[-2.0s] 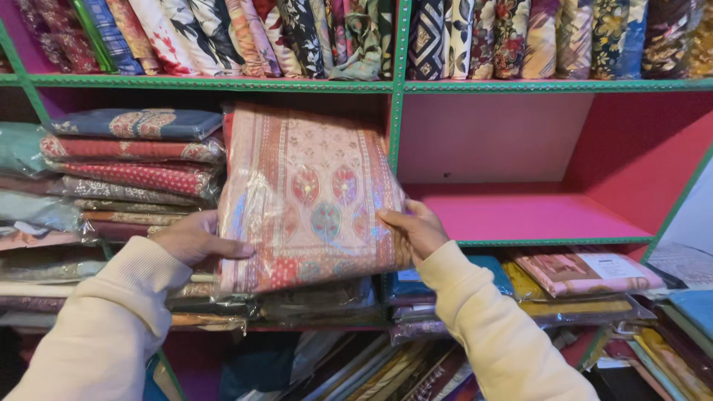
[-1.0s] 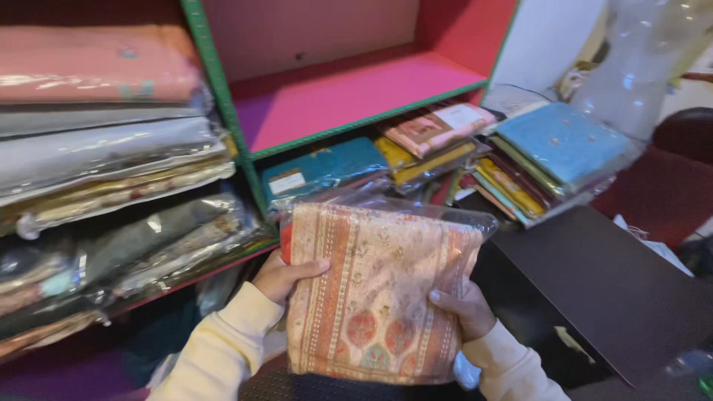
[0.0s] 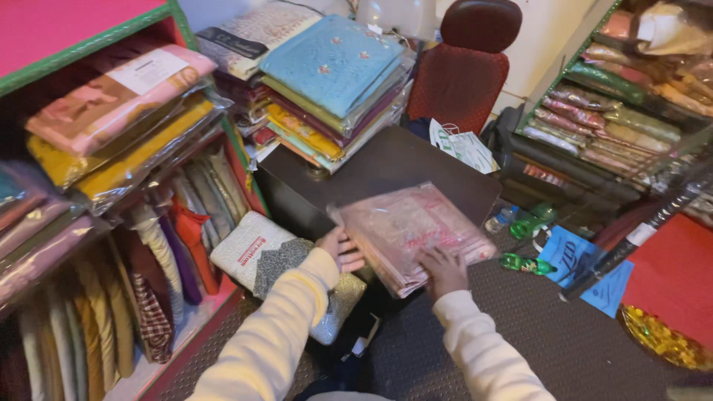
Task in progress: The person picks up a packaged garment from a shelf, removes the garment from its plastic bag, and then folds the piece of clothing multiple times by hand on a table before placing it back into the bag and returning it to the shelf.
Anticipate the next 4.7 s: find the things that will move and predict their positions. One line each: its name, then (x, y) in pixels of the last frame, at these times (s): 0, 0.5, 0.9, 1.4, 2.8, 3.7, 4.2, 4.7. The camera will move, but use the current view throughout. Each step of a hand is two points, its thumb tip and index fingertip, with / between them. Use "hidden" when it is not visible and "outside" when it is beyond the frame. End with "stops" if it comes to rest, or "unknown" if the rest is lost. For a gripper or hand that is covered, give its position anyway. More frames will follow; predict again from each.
peach patterned garment: (410, 236) (415, 225) (436, 191) (429, 201) (401, 218) (394, 215) (410, 199) (421, 184)
clear plastic garment bag: (410, 236) (419, 206) (477, 150) (466, 170) (485, 142) (536, 143) stops
left hand: (345, 223)/(350, 235) (373, 241)/(359, 232) (401, 207)/(391, 190) (377, 250)/(374, 246) (347, 258)/(338, 256) (370, 270)/(352, 272) (406, 220)/(397, 217) (383, 238)/(360, 245)
right hand: (428, 282)/(416, 257) (425, 273)/(424, 248) (444, 254)/(438, 223) (471, 210)/(472, 192) (471, 168)/(467, 166) (455, 174)/(453, 164) (417, 192)/(402, 187) (453, 132)/(446, 128)

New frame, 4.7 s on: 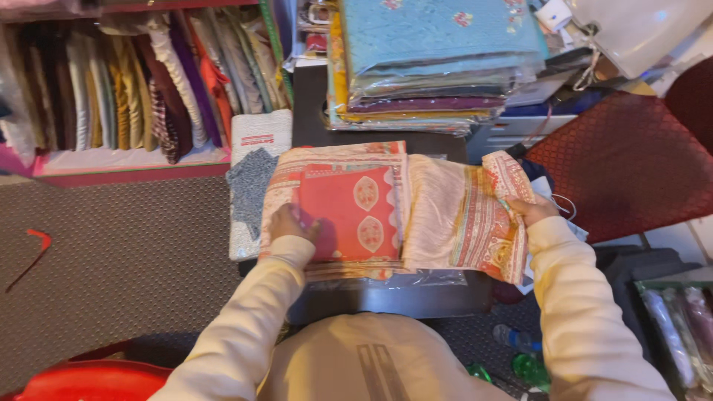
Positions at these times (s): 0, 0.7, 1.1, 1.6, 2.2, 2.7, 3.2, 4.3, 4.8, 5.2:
peach patterned garment: (390, 212) (364, 216) (364, 216) (364, 216) (364, 216) (364, 216) (362, 213) (253, 223) (420, 203) (431, 212)
coral printed scarf with ornate borders: (348, 214) (350, 214) (352, 214) (384, 207) (466, 223) (494, 249) (481, 251) (428, 231) (379, 225) (358, 222)
left hand: (318, 223)/(293, 208) (332, 222)/(314, 220) (345, 221)/(321, 198) (394, 238)/(373, 186) (391, 238)/(386, 211) (403, 259)/(397, 218) (342, 202)/(349, 197) (150, 196)/(138, 186) (237, 234)/(217, 218) (386, 266)/(368, 227)
right hand: (508, 199)/(510, 188) (380, 229)/(394, 212) (380, 239)/(392, 213) (387, 209)/(386, 201) (472, 221)/(464, 212) (525, 238)/(514, 233) (502, 238)/(493, 230) (429, 228)/(429, 209) (411, 233)/(414, 223) (393, 228)/(400, 205)

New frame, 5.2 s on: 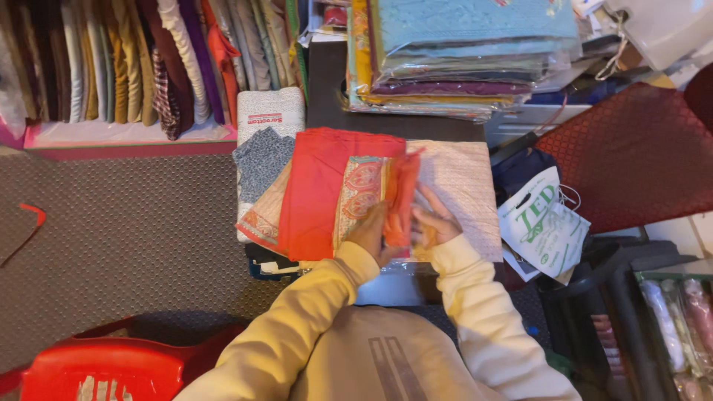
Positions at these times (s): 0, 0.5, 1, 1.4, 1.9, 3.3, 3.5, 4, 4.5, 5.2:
coral printed scarf with ornate borders: (377, 203) (384, 201) (388, 203) (350, 210) (346, 210) (379, 179) (387, 179) (386, 181) (392, 180) (376, 219)
left hand: (406, 247)/(388, 208) (410, 223)/(397, 217) (369, 200)/(367, 204) (275, 178)/(275, 186) (263, 176)/(261, 177) (170, 182)/(153, 176) (258, 174)/(251, 155) (368, 174)/(367, 139) (340, 181)/(339, 158) (236, 292)/(246, 277)
right hand: (415, 210)/(420, 187) (406, 221)/(410, 204) (413, 214)/(418, 204) (409, 223)/(422, 224) (405, 218)/(423, 216) (554, 172)/(565, 160) (486, 167)/(493, 152) (401, 171)/(401, 148) (458, 187)/(454, 169) (506, 280)/(497, 258)

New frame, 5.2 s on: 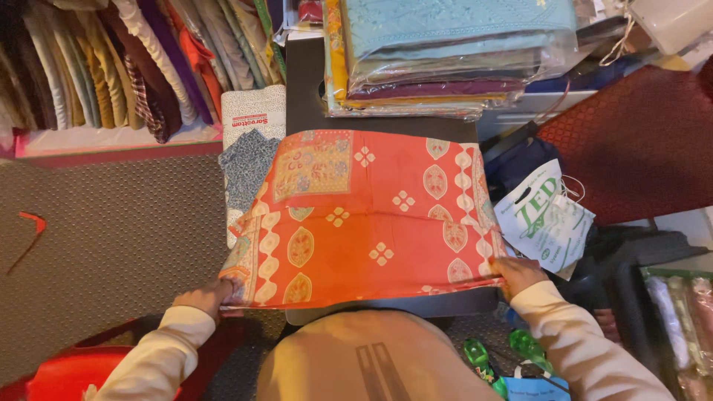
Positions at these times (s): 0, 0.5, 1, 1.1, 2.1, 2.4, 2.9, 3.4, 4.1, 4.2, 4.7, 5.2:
coral printed scarf with ornate borders: (365, 223) (377, 229) (373, 223) (375, 227) (377, 209) (379, 209) (379, 209) (378, 212) (376, 196) (377, 197) (376, 237) (374, 212)
left hand: (222, 306)/(232, 289) (225, 272)/(227, 264) (323, 212)/(321, 194) (289, 193)/(289, 185) (277, 140)/(262, 111) (358, 244)/(353, 206) (340, 297)/(318, 254) (325, 282)/(331, 270) (266, 272)/(269, 264) (259, 276)/(264, 267) (213, 327)/(220, 315) (185, 247)/(192, 234)
right hand: (500, 284)/(491, 262) (489, 283)/(493, 270) (436, 228)/(435, 210) (462, 224)/(462, 206) (480, 148)/(501, 113) (396, 239)/(404, 201) (452, 276)/(472, 240) (387, 315)/(405, 270) (491, 271)/(482, 257) (495, 267)/(488, 258) (544, 302)/(533, 301) (560, 222)/(557, 221)

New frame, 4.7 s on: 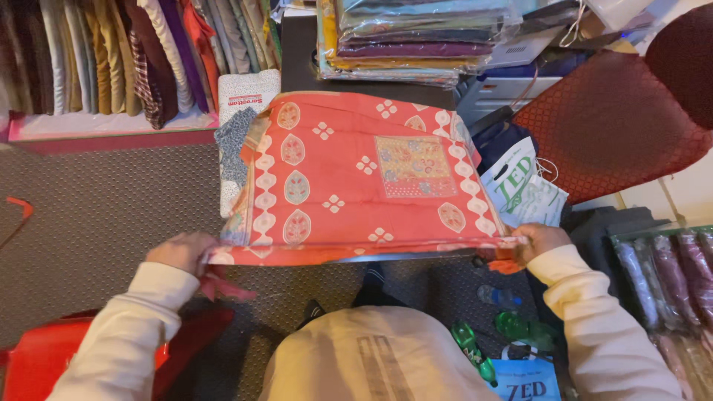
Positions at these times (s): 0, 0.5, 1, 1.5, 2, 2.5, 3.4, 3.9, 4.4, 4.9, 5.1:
coral printed scarf with ornate borders: (362, 184) (361, 167) (365, 152) (362, 152) (355, 165) (360, 172) (365, 182) (368, 190) (359, 194) (348, 190) (329, 183)
left hand: (208, 258)/(216, 248) (185, 182)/(191, 171) (297, 193)/(288, 174) (286, 186)/(289, 176) (221, 212)/(225, 210) (313, 182)/(309, 152) (286, 104)/(285, 103) (244, 197)/(254, 194) (248, 212)/(261, 232) (224, 189)/(229, 192) (163, 166)/(168, 160)
right hand: (514, 236)/(505, 236) (527, 171)/(524, 172) (430, 182)/(427, 169) (435, 191)/(432, 170) (484, 207)/(485, 212) (417, 187)/(418, 161) (463, 128)/(463, 128) (502, 207)/(494, 204) (430, 198)/(439, 196) (322, 214)/(332, 173) (320, 215)/(331, 173)

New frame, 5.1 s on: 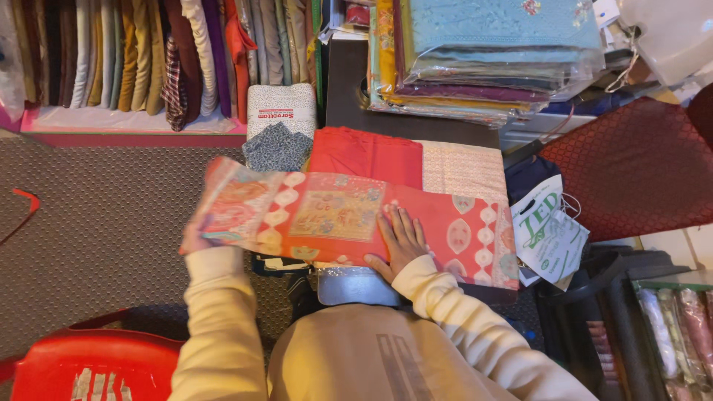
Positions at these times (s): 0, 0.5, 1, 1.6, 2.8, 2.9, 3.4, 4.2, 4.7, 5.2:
coral printed scarf with ornate borders: (373, 223) (392, 226) (414, 236) (453, 246) (400, 232) (401, 234) (405, 231) (367, 222) (379, 215) (361, 188)
left hand: (211, 200)/(213, 191) (380, 259)/(374, 227) (372, 257)/(365, 235) (358, 216)/(346, 211) (314, 216)/(297, 212) (314, 217)/(297, 212) (316, 219)/(302, 214) (327, 223)/(311, 219) (339, 207)/(331, 204) (283, 217)/(279, 209)
right hand: (365, 259)/(379, 216) (441, 220)/(414, 216) (431, 220)/(442, 215) (534, 255)/(543, 255) (484, 244)/(500, 245) (475, 252)/(500, 247) (480, 238)/(485, 233) (405, 229)/(414, 224) (424, 219)/(428, 210) (403, 209)/(410, 204)

